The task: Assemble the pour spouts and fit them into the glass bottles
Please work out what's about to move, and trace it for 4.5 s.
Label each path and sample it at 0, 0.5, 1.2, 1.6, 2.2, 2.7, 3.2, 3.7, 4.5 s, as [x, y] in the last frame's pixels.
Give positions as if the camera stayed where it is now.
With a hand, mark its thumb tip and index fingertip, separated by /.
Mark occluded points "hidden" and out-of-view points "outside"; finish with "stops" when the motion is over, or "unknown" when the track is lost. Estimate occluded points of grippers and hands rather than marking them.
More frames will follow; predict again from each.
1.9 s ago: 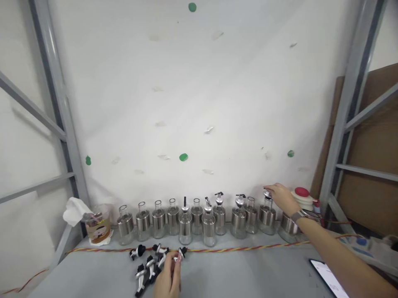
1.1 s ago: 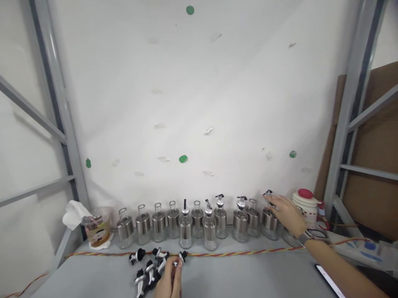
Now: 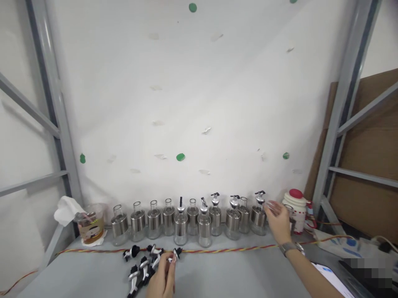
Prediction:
black and silver pour spout: [177, 253] [177, 253] [196, 252] [236, 214] [246, 195] stops
left hand: [174, 260]/[175, 258] [145, 247]/[150, 248] [151, 247]/[155, 249] [152, 248]/[155, 249] [155, 249]/[157, 248] [156, 250]/[158, 250] [156, 250]/[159, 249] [157, 250]/[159, 249] [159, 250]/[160, 249]
right hand: [268, 205]/[272, 200] [179, 270]/[169, 259] [202, 254]/[195, 250] [236, 218]/[235, 209] [246, 195]/[245, 193] [245, 198]/[247, 196] [247, 201]/[244, 197] [243, 203]/[240, 195] [248, 208]/[243, 198]

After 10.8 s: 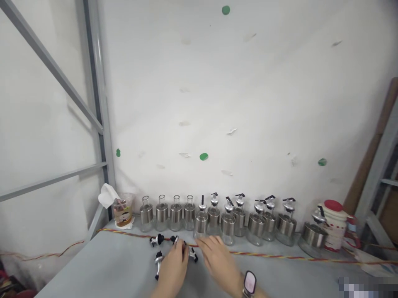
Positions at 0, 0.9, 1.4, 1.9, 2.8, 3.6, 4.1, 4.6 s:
black and silver pour spout: [193, 253] [191, 189] [188, 192] [189, 196] [189, 198] stops
black and silver pour spout: [175, 240] [175, 240] [175, 240] [175, 240] [175, 240] [175, 240] [172, 241] [177, 226]
left hand: [184, 248]/[185, 246] [179, 235]/[172, 225] [178, 234]/[172, 223] [178, 234]/[173, 225] [179, 235]/[173, 226] [177, 234]/[173, 227] [165, 231]/[164, 226] [171, 239]/[169, 225]
right hand: [205, 251]/[194, 240] [195, 190]/[194, 190] [189, 196]/[187, 190] [190, 205]/[190, 199] [189, 206]/[185, 199] [188, 205]/[187, 203] [176, 241]/[176, 235] [178, 228]/[177, 221]

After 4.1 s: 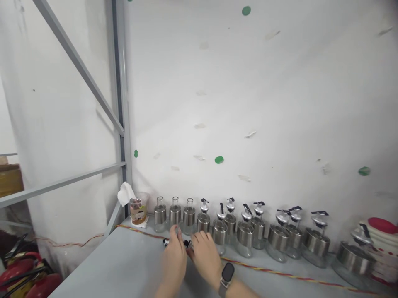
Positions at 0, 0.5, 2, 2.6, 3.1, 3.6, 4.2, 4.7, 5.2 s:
black and silver pour spout: [187, 245] [192, 230] [190, 195] stops
black and silver pour spout: hidden hidden hidden [175, 257] [173, 260] [176, 234] [180, 203] [176, 192] [177, 195]
left hand: [179, 234]/[178, 228] [186, 243]/[184, 228] [195, 248]/[194, 234] [198, 252]/[197, 239] unknown
right hand: [190, 245]/[190, 239] [193, 232]/[191, 225] [187, 204]/[182, 194] [189, 209]/[183, 199] [175, 272]/[168, 270] unknown

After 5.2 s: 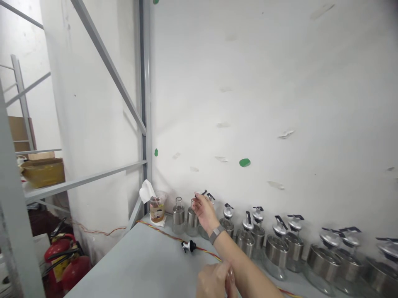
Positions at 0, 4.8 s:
left hand: [227, 270]/[232, 266] [240, 292]/outside
right hand: [198, 192]/[196, 196] [263, 289]/[262, 292]

